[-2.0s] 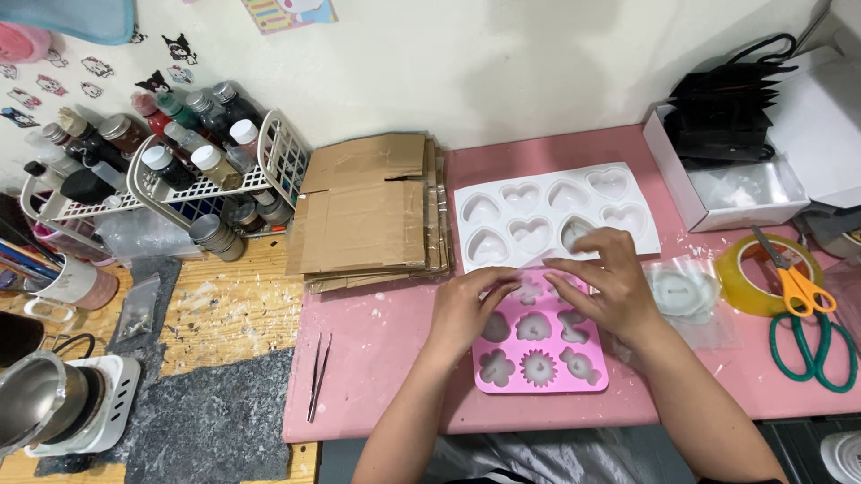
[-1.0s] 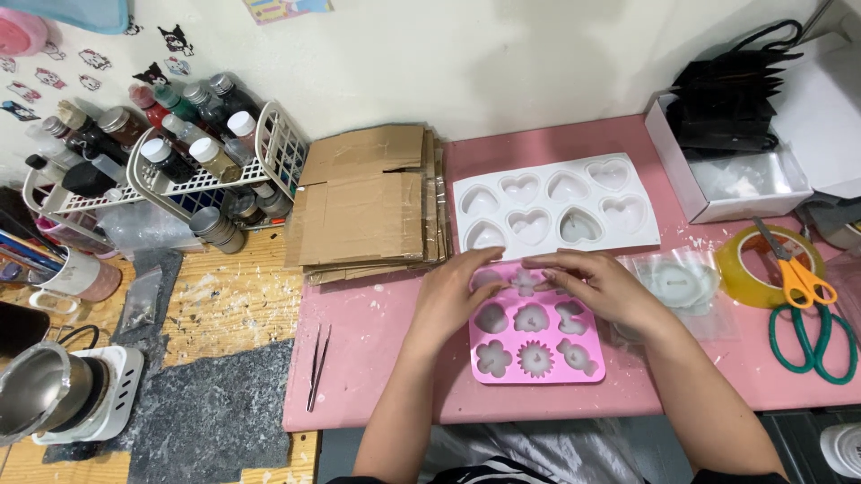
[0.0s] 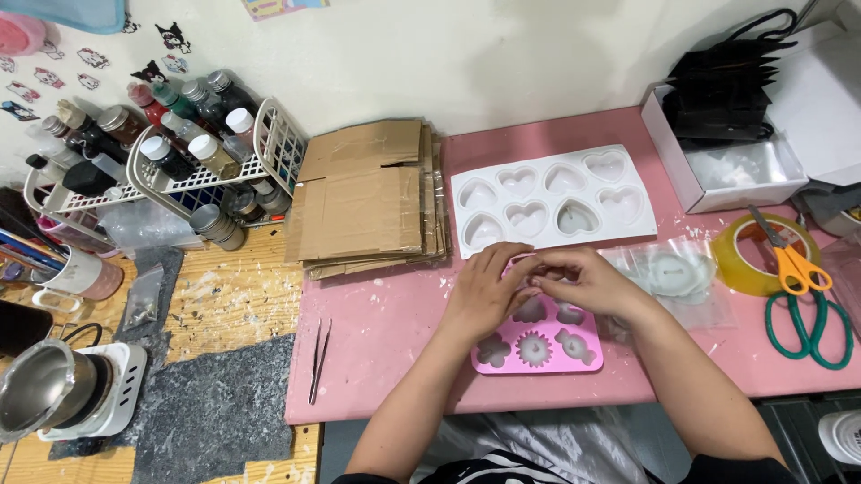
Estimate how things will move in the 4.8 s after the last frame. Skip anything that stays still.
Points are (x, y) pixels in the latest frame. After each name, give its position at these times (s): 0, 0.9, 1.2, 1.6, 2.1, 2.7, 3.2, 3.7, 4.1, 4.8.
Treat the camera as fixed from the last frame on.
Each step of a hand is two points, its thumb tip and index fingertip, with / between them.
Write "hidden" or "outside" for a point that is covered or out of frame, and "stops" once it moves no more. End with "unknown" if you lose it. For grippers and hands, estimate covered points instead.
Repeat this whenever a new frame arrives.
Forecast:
gray heart-shaped candle: (576, 218) (576, 218) (576, 218) (576, 218) (576, 218) (577, 203) stops
small clear plastic bag: (518, 296) (513, 334) stops
left hand: (539, 293)/(538, 256) (521, 267)/(525, 252) (520, 222)/(513, 219) (513, 218)/(517, 217) (540, 223)/(540, 212) (581, 219)/(576, 207) (590, 220)/(577, 183) (588, 219)/(575, 178) (588, 219)/(577, 178) (579, 205)/(575, 192)
right hand: (541, 285)/(525, 269) (606, 222)/(610, 230) (599, 225)/(604, 228) (595, 227)/(600, 229) (615, 220)/(621, 226) (600, 204)/(583, 229) (601, 204)/(595, 221) (604, 200)/(602, 218) (605, 196)/(593, 197) (606, 191)/(593, 198)

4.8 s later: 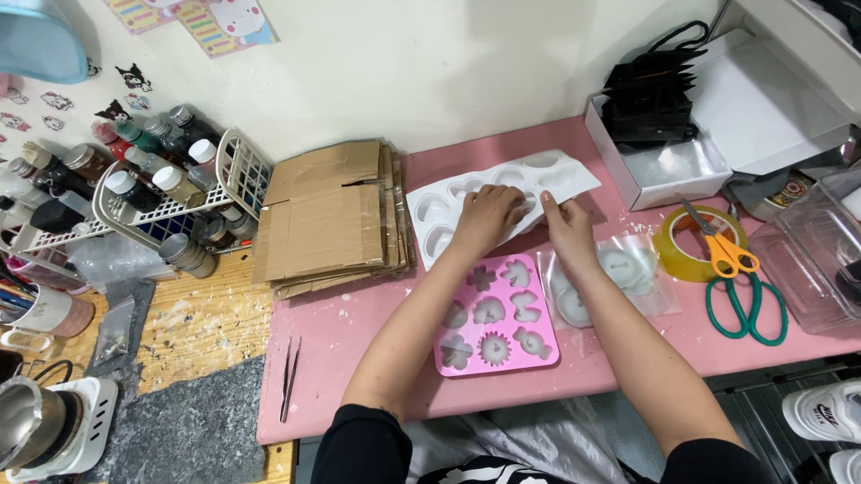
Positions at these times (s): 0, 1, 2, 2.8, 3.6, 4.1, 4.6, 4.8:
gray heart-shaped candle: (523, 206) (521, 212) (530, 201) (507, 246) (503, 242) (510, 246) stops
small clear plastic bag: (449, 332) (449, 332) (449, 332) hidden hidden (446, 287) (459, 291) (459, 291)
left hand: (523, 210)/(519, 198) (517, 204)/(513, 206) (511, 257)/(498, 188) (504, 258)/(496, 217) (484, 249)/(488, 219) (455, 297)/(459, 270) (447, 294)/(454, 284) (451, 293)/(453, 282)
right hand: (546, 195)/(537, 203) (544, 225)/(570, 221) (553, 192)/(545, 198) (518, 229)/(514, 238) (520, 223)/(510, 235) (519, 238)/(521, 221) (486, 305)/(483, 273) (479, 315)/(480, 285)

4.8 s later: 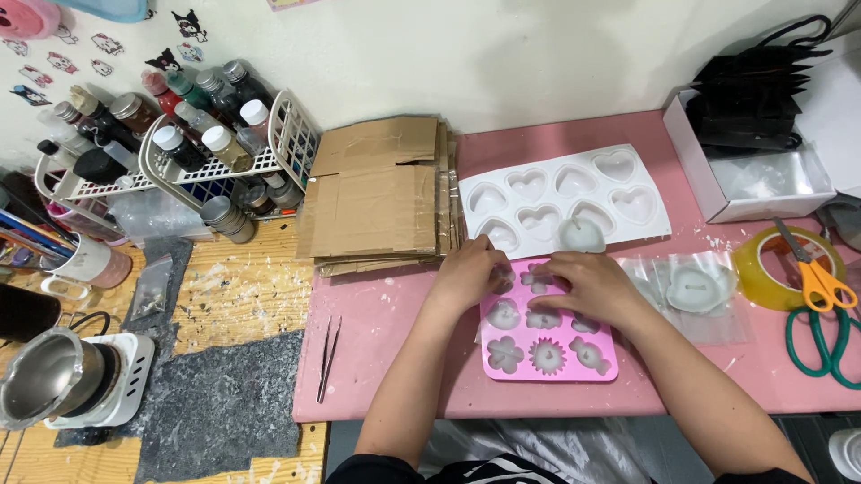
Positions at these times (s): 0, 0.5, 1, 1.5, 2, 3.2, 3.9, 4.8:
gray heart-shaped candle: (580, 235) (580, 235) (580, 235) (580, 235) (580, 235) (584, 243) (602, 226) hidden
small clear plastic bag: (518, 282) (518, 282) (539, 273) (544, 287) (568, 323) (552, 258) (543, 255) (529, 263)
left hand: (502, 282)/(504, 270) (498, 275)/(502, 267) (530, 266)/(525, 253) (533, 282)/(533, 271) (554, 296)/(553, 299) (543, 271)/(537, 259) (533, 282)/(533, 269) (532, 293)/(532, 280)
right hand: (533, 309)/(536, 277) (528, 306)/(542, 275) (559, 266)/(558, 260) (557, 301)/(554, 270) (602, 339)/(595, 328) (599, 240)/(606, 215) (619, 233)/(615, 211) (547, 263)/(523, 255)

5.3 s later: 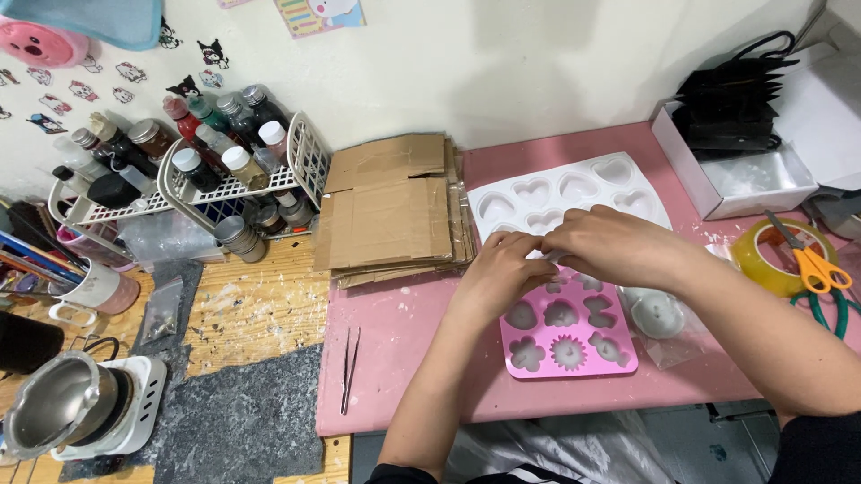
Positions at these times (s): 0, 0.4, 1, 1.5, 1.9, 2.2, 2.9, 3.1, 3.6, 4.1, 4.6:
gray heart-shaped candle: hidden hidden hidden hidden (553, 263) (553, 261) (568, 256) (599, 255) (749, 315) stops
small clear plastic bag: (549, 257) (550, 257) (551, 257) (553, 259) (554, 263) (554, 261) (570, 259) (602, 257) (752, 318) stops
left hand: (555, 285)/(554, 275) (552, 285)/(553, 272) (553, 283)/(555, 267) (554, 281)/(554, 263) (548, 258)/(546, 248) (541, 239)/(529, 208) (533, 227)/(539, 223) (541, 228)/(552, 220) (652, 373)/(666, 343) (664, 404)/(642, 344) (625, 360)/(623, 316)
right hand: (557, 266)/(550, 255) (578, 260)/(567, 250) (560, 266)/(554, 252) (559, 261)/(558, 254) (569, 253)/(564, 218) (575, 237)/(565, 235) (577, 245)/(572, 234) (609, 248)/(609, 235) (754, 308)/(773, 288) (708, 319)/(744, 299) (741, 288)/(774, 278)

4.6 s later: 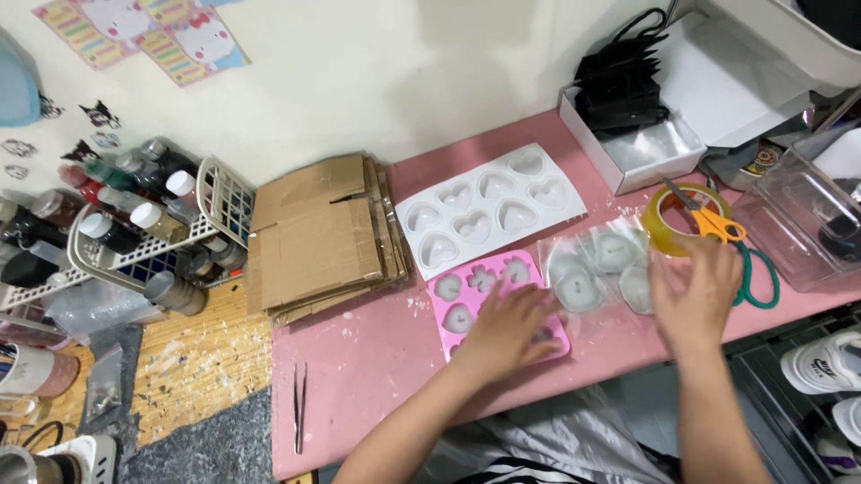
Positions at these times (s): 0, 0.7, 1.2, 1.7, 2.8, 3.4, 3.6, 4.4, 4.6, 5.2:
small clear plastic bag: hidden (634, 147) (624, 120) (489, 255) (487, 246) (492, 261) (494, 266) (488, 263) (483, 264) (485, 273)
left hand: (561, 348)/(553, 306) (510, 311)/(506, 291) (510, 312)/(505, 294) (477, 266)/(474, 246) (482, 267)/(470, 258) (478, 270)/(471, 249) (477, 275)/(472, 252) (466, 269)/(465, 240) (471, 273)/(456, 233) (492, 295)/(482, 239)
right hand: (652, 257)/(677, 243) (629, 157)/(622, 141) (639, 119)/(636, 110) (501, 247)/(502, 241) (515, 237)/(517, 221) (530, 238)/(515, 256) (529, 262)/(509, 254) (522, 282)/(495, 256) (519, 283)/(494, 256) (519, 265)/(503, 260)

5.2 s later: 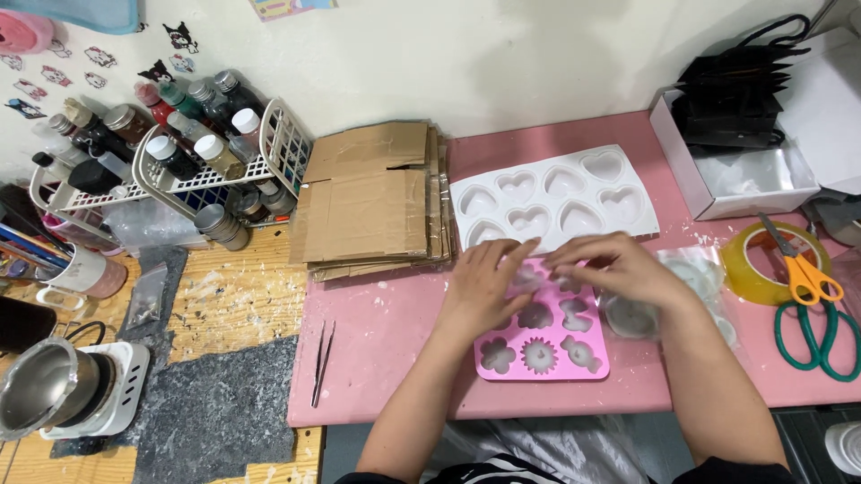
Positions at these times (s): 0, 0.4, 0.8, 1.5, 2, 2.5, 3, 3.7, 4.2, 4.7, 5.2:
small clear plastic bag: (529, 274) (501, 282) (476, 283) (464, 266) (466, 274) hidden hidden hidden hidden hidden hidden
small round gray candle: hidden (494, 280) (494, 280) (494, 280) (494, 280) (498, 280) (503, 267) (512, 262) (505, 266) (498, 272) (496, 275)
left hand: (532, 298)/(535, 240) (517, 286)/(511, 230) (490, 304)/(476, 266) (480, 277)/(460, 260) (479, 282)/(461, 268) (487, 270)/(474, 264) (494, 256)/(491, 253) (494, 247)/(499, 254) (489, 251)/(491, 255) (485, 250)/(485, 261) (485, 254)/(485, 263)
right hand: (567, 273)/(551, 265) (604, 224)/(598, 220) (606, 228)/(615, 215) (627, 216)/(636, 199) (550, 260)/(554, 248) (513, 265)/(518, 262) (522, 252)/(528, 253) (526, 248)/(529, 248) (516, 263)/(515, 253) (509, 275)/(506, 257) (509, 277)/(504, 261)

